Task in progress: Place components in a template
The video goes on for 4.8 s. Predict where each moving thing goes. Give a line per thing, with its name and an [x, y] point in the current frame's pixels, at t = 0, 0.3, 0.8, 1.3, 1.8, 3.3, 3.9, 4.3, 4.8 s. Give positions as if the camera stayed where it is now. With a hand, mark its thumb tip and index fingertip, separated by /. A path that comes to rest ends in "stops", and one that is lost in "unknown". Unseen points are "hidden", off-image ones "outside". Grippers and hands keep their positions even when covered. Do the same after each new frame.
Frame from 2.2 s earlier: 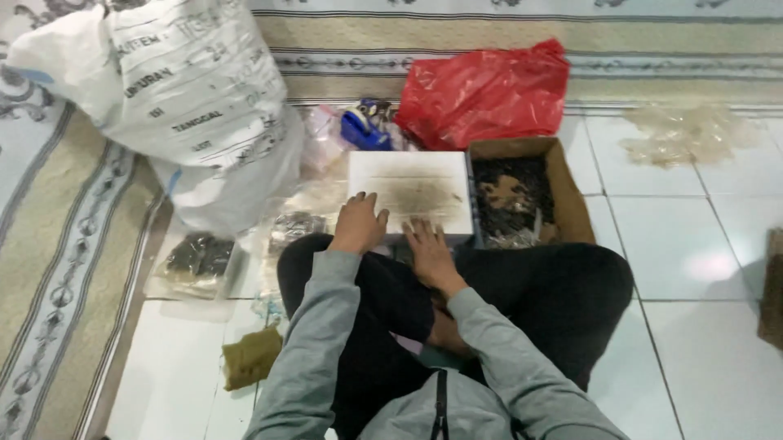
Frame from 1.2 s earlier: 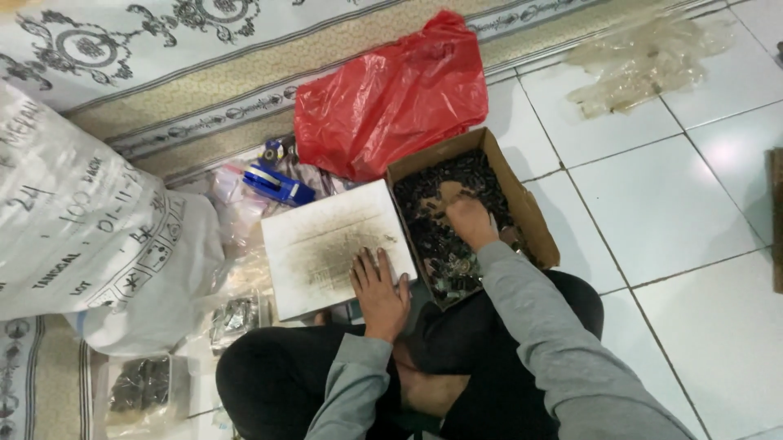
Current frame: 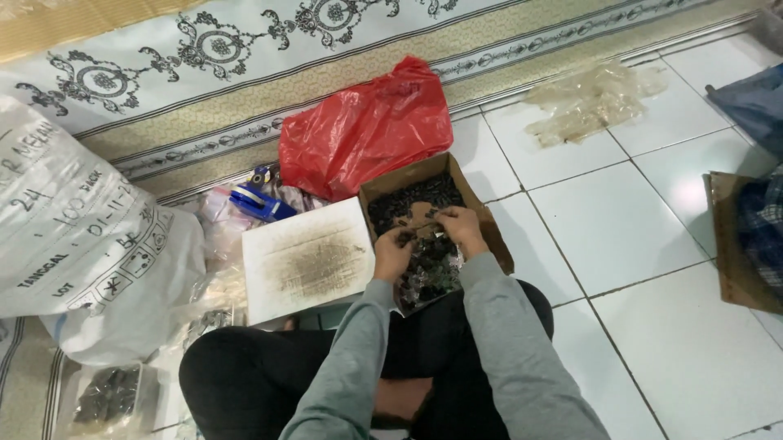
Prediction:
small black component: [433, 215] [429, 219] [426, 218] [417, 221] [368, 214] [359, 222] stops
left hand: [411, 239]/[410, 229] [419, 224]/[418, 217] [425, 221]/[421, 215] [416, 227]/[415, 219] [364, 225]/[362, 211] [412, 217]/[417, 215] [420, 208]/[414, 205] [418, 211]/[409, 195] [415, 211]/[415, 206]
right hand: [435, 215]/[439, 215] [434, 218]/[436, 217] [429, 215]/[429, 216] [420, 221]/[421, 225] [371, 216]/[370, 210] [431, 226]/[431, 223] [426, 213]/[427, 212] [422, 211]/[425, 208] [445, 204]/[448, 204]

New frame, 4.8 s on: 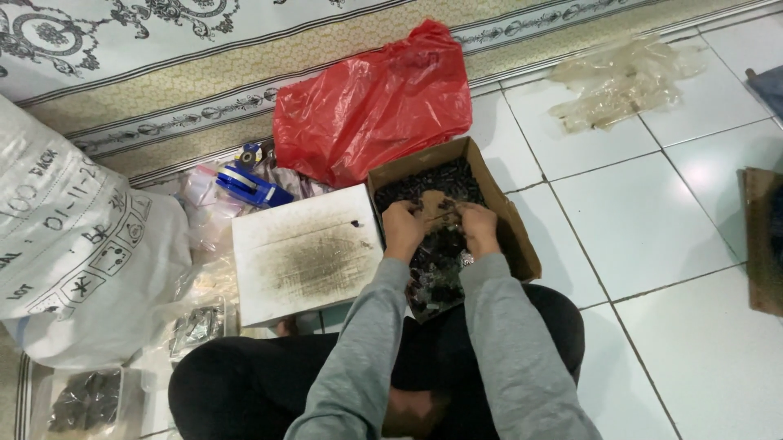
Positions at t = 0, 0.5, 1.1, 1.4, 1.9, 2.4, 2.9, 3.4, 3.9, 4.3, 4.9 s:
small black component: [416, 209] [424, 203] [419, 205] [412, 206] [347, 224] [338, 232] [342, 228] [348, 222] stops
left hand: [420, 211]/[419, 205] [423, 207]/[424, 200] [419, 208]/[418, 200] [410, 209]/[410, 200] [350, 230]/[347, 222] [339, 232]/[338, 226] [337, 235]/[328, 218] [427, 223]/[427, 227] [441, 212]/[440, 202] [448, 206]/[448, 200] [438, 206]/[440, 206]
right hand: [452, 203]/[454, 202] [426, 203]/[430, 199] [420, 205]/[422, 205] [414, 210]/[413, 206] [350, 220]/[345, 216] [398, 218]/[396, 212] [407, 222]/[411, 213] [470, 227]/[467, 218] [464, 211]/[457, 204] [458, 202]/[456, 196] [457, 197]/[459, 203]

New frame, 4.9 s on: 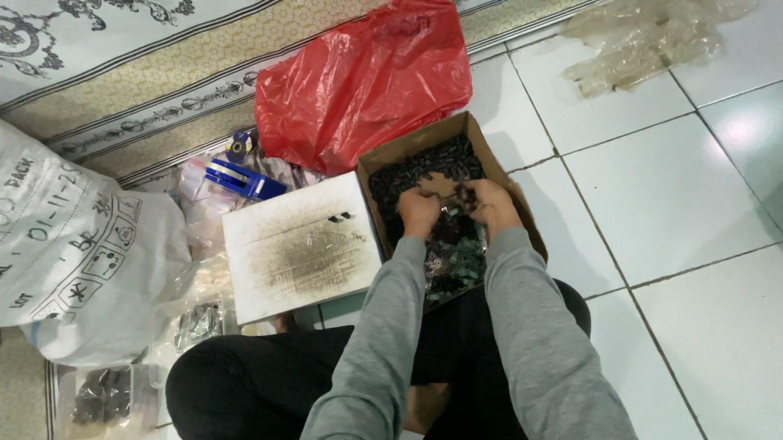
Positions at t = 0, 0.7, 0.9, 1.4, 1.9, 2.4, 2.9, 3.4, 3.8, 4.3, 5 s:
small black component: hidden [446, 188] [445, 188] [444, 187] [444, 196] [426, 204] [328, 222] [327, 222] [326, 223] [324, 225] [320, 225]
left hand: [435, 195]/[437, 195] [441, 196]/[439, 186] [442, 201]/[441, 189] [441, 201]/[440, 191] [445, 205]/[443, 196] [418, 217]/[418, 206] [307, 241]/[304, 219] [302, 249]/[303, 230] [302, 252]/[306, 234] [297, 252]/[303, 234] [296, 252]/[300, 235]
right hand: [457, 183]/[461, 188] [451, 187]/[453, 186] [453, 192]/[453, 190] [450, 188]/[450, 188] [447, 200]/[448, 200] [425, 213]/[430, 213] [326, 220]/[322, 215] [324, 220]/[325, 217] [322, 222]/[325, 220] [322, 222]/[327, 219] [323, 227]/[319, 218]

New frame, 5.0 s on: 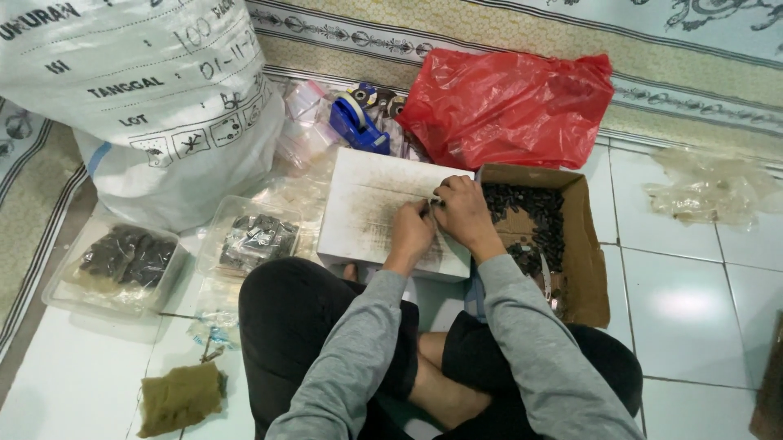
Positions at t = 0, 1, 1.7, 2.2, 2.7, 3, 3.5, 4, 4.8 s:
small black component: [431, 203] [446, 197] stops
small black component: hidden hidden [544, 218] [549, 216] [562, 215] [572, 216] [562, 205] [432, 187] [432, 194]
left hand: [430, 215]/[429, 202] [503, 208]/[501, 210] [529, 214]/[528, 210] [546, 214]/[542, 210] [558, 216]/[555, 212] [569, 217]/[566, 212] [549, 209]/[556, 200] [422, 202]/[426, 188] [423, 211]/[425, 199]
right hand: [437, 206]/[438, 197] [518, 223]/[517, 218] [544, 218]/[541, 219] [543, 216]/[537, 217] [553, 214]/[547, 214] [561, 214]/[555, 213] [557, 207]/[552, 203] [440, 189]/[441, 184] [435, 200]/[435, 191]

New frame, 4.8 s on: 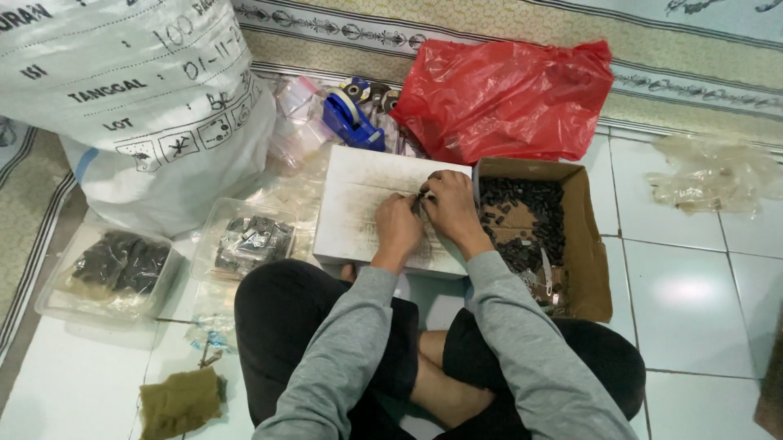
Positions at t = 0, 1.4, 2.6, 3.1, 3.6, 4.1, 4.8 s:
small black component: hidden hidden hidden [537, 206] [561, 214] [562, 231] [543, 302]
left hand: [411, 213]/[414, 201] [507, 213]/[505, 213] [544, 198]/[542, 191] [526, 216]/[520, 207] [549, 216]/[543, 210] [544, 234]/[538, 227] [532, 297]/[530, 283]
right hand: [425, 201]/[425, 192] [525, 219]/[521, 212] [537, 211]/[529, 210] [535, 205]/[531, 204] [563, 205]/[549, 211] [564, 226]/[558, 226] [536, 287]/[534, 280]

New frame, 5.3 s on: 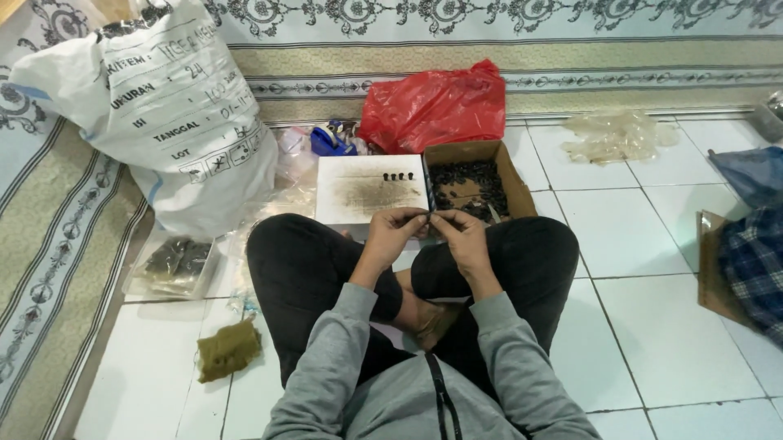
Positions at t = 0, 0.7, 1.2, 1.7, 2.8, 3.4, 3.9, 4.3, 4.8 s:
small black component: [428, 216] [421, 207] [386, 166] [378, 187] [376, 187] [378, 179] stops
left hand: [429, 218]/[430, 210] [416, 203]/[417, 197] [378, 163]/[380, 155] [369, 189]/[369, 181] [366, 186]/[367, 178] [419, 161]/[422, 159] [456, 183]/[455, 187] [455, 191]/[454, 196] [457, 181]/[457, 177]
right hand: [430, 215]/[431, 213] [416, 200]/[420, 201] [385, 158]/[383, 155] [376, 176]/[380, 175] [379, 181]/[378, 176] [458, 173]/[460, 169] [475, 207]/[475, 207] [483, 187]/[484, 189] [482, 194]/[479, 200]

